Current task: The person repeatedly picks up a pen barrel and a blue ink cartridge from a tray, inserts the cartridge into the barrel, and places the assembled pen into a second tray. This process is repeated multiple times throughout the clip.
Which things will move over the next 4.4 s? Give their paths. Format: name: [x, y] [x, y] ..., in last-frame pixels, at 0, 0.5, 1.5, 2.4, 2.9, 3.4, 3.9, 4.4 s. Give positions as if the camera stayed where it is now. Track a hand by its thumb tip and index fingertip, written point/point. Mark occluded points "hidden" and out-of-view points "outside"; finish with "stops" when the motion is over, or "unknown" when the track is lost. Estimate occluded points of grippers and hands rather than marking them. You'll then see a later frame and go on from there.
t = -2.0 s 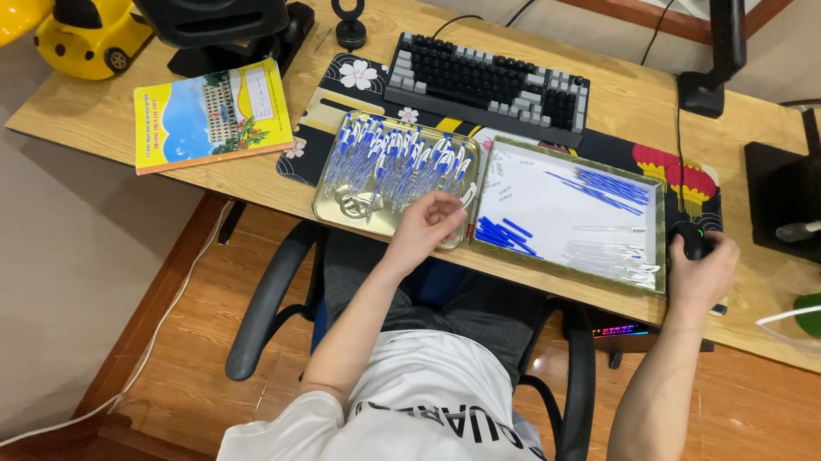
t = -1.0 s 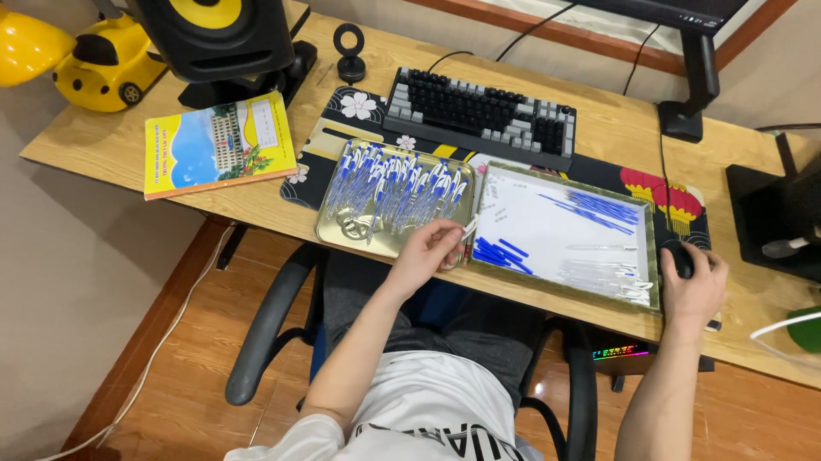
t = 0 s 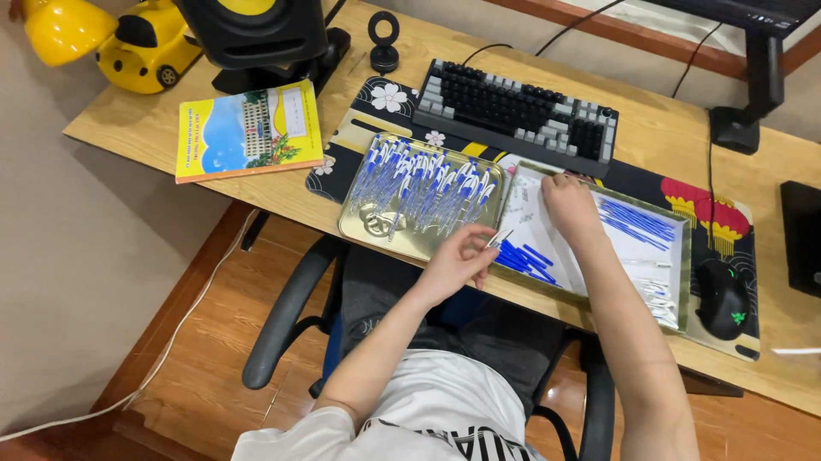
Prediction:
clear pen barrel with white clip: [491, 243] [496, 260] [502, 262] [512, 266] [513, 265] [504, 253] [493, 246] [502, 247]
left hand: [496, 254]/[494, 231] [512, 260]/[513, 257] [514, 270]/[513, 252] [507, 277]/[516, 256] [508, 274]/[516, 261] [500, 261]/[510, 244] [497, 255]/[509, 240] [496, 252]/[507, 238]
right hand: [549, 194]/[547, 188] [521, 253]/[519, 243] [542, 266]/[540, 245] [573, 387]/[553, 365] [621, 289]/[618, 279] [610, 277]/[607, 276] [620, 238]/[624, 231] [624, 228]/[629, 221]

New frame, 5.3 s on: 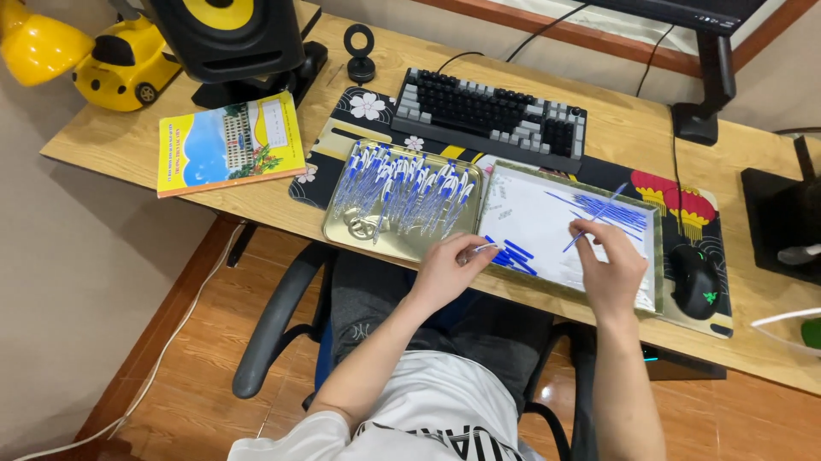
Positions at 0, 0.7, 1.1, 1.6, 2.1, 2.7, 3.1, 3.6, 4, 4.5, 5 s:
blue ink cartridge: [595, 216] [555, 250] [550, 253] [544, 250] [502, 256] [474, 252] [476, 252] [474, 250] [475, 251] [476, 253] hidden
blue pen plunger: hidden hidden hidden hidden hidden hidden hidden [507, 243] [508, 240] [525, 241] [527, 244]
right hand: [577, 229]/[573, 219] [568, 247]/[551, 248] [565, 250]/[549, 252] [554, 247]/[538, 251] [533, 249]/[513, 245] [509, 252]/[508, 245] [511, 255]/[509, 242] [510, 253]/[504, 239] [507, 251]/[502, 234] [505, 249]/[511, 241] [507, 247]/[512, 244]

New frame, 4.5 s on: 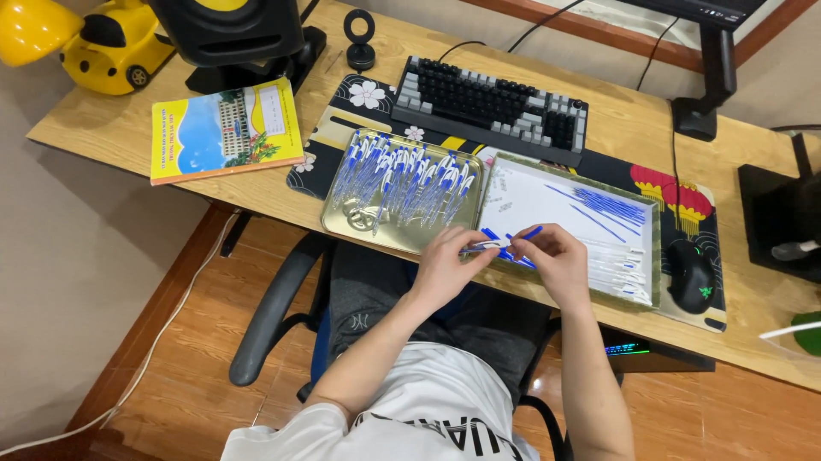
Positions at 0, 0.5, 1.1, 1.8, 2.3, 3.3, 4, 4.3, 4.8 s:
clear pen barrel with white clip: [480, 246] [486, 249] [486, 249] [495, 250] [497, 254] [496, 253] [496, 254] [500, 259] [507, 262]
blue pen plunger: [530, 234] [531, 237] [530, 240] [524, 249] [525, 253] [520, 255] [517, 255] [519, 261] [520, 262]
left hand: [496, 252]/[486, 242] [494, 256]/[487, 246] [494, 255]/[486, 246] [497, 256]/[500, 245] [497, 261]/[502, 251] [493, 258]/[497, 251] [495, 260]/[499, 249] [498, 265]/[503, 253] [508, 267]/[512, 255]
right hand: [509, 242]/[516, 234] [511, 240]/[517, 237] [512, 239]/[518, 238] [535, 245]/[520, 251] [554, 246]/[556, 216] [570, 254]/[569, 217] [555, 258]/[550, 220] [542, 261]/[542, 218] [531, 265]/[539, 219]

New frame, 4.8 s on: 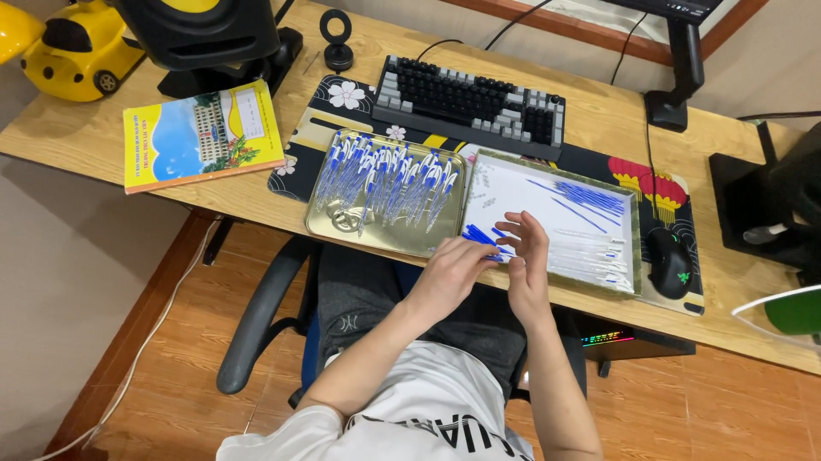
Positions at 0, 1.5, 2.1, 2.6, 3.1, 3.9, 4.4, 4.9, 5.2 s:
black computer mouse: [667, 264] [667, 264] [667, 264] [667, 264] [667, 264] [669, 247] stops
clear pen barrel with white clip: [494, 257] [493, 255] [495, 258] [371, 181] [358, 167] hidden hidden hidden hidden
left hand: [495, 263]/[499, 251] [495, 259]/[499, 247] [497, 263]/[501, 252] [407, 197]/[401, 193] [380, 185]/[371, 173] [429, 221]/[423, 230] [422, 228]/[419, 238] stops
right hand: [517, 259]/[523, 213] [507, 258]/[520, 213] [522, 254]/[528, 213] [565, 240]/[573, 214] [563, 242]/[561, 225] [658, 252]/[692, 236] [652, 252]/[681, 235] stops

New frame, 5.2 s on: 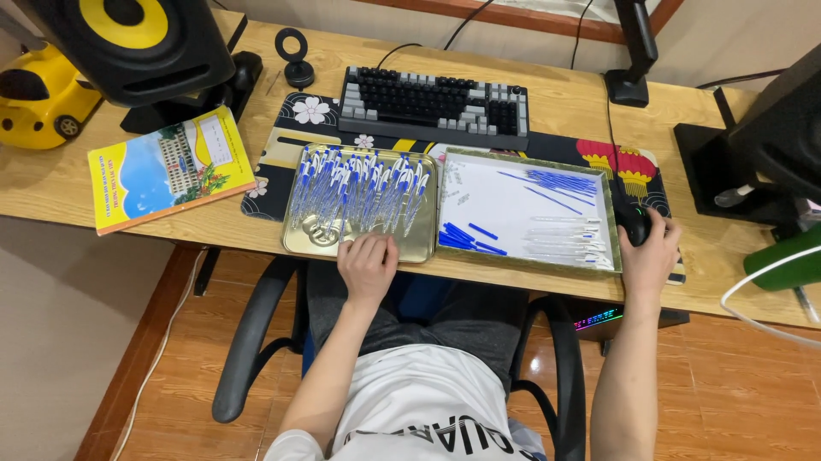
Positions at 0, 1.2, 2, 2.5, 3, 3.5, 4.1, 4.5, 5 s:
clear pen barrel with white clip: hidden hidden [560, 223] [557, 227] [403, 250] [408, 249] [418, 255] [426, 252] [422, 258]
left hand: [388, 236]/[389, 249] [389, 235]/[389, 248] [385, 236]/[388, 245] [394, 241]/[394, 243] [399, 242]/[410, 243] [408, 248]/[409, 242] [423, 258]/[417, 240] [431, 269]/[429, 236] [428, 261]/[430, 243]
right hand: [620, 229]/[648, 209] [618, 228]/[647, 211] [532, 251]/[535, 245] [543, 234]/[540, 226] [441, 273]/[431, 261] [462, 202]/[456, 190] [468, 189]/[461, 180] [446, 221]/[444, 209] [440, 245]/[437, 239]

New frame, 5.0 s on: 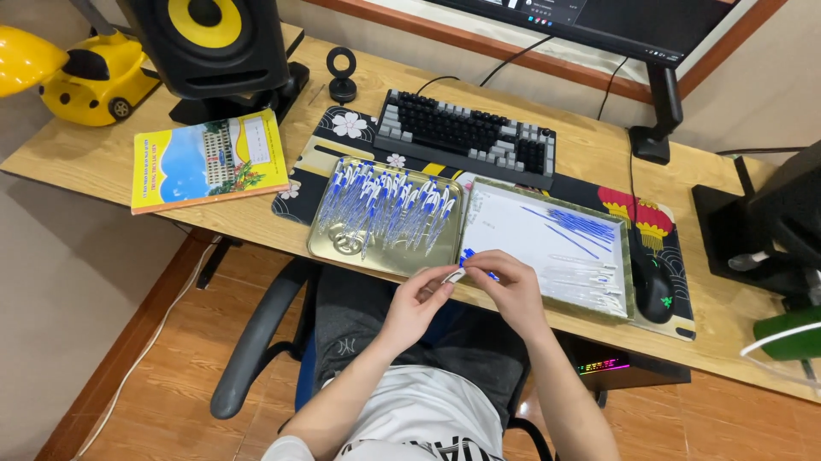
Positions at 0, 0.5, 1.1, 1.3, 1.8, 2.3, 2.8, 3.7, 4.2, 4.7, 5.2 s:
clear pen barrel with white clip: [446, 280] [459, 287] [451, 286] [449, 285] [483, 277] [480, 280] [483, 279] [473, 276] [466, 270] [467, 274] [472, 277]
blue ink cartridge: hidden hidden [564, 217] [540, 249] [555, 251] [539, 256] [530, 258] [473, 277] [467, 269] [468, 274] hidden
blue pen plunger: hidden hidden hidden hidden hidden hidden hidden hidden [494, 252] [493, 264] [496, 274]
left hand: [452, 285]/[456, 267] [460, 291]/[468, 275] [455, 292]/[459, 274] [456, 287]/[460, 274] [502, 278]/[504, 267] [500, 280]/[506, 268] [499, 282]/[505, 269] [491, 275]/[494, 263] [484, 269]/[488, 257] [486, 271]/[489, 262] [487, 280]/[494, 269]
right hand: [467, 271]/[466, 264] [561, 234]/[564, 230] [564, 231]/[561, 221] [549, 238]/[543, 226] [534, 261]/[530, 254] [515, 264]/[516, 260] [509, 267]/[513, 262] [488, 268]/[488, 258] [491, 265]/[492, 254] [494, 271]/[487, 262] [501, 279]/[493, 271]

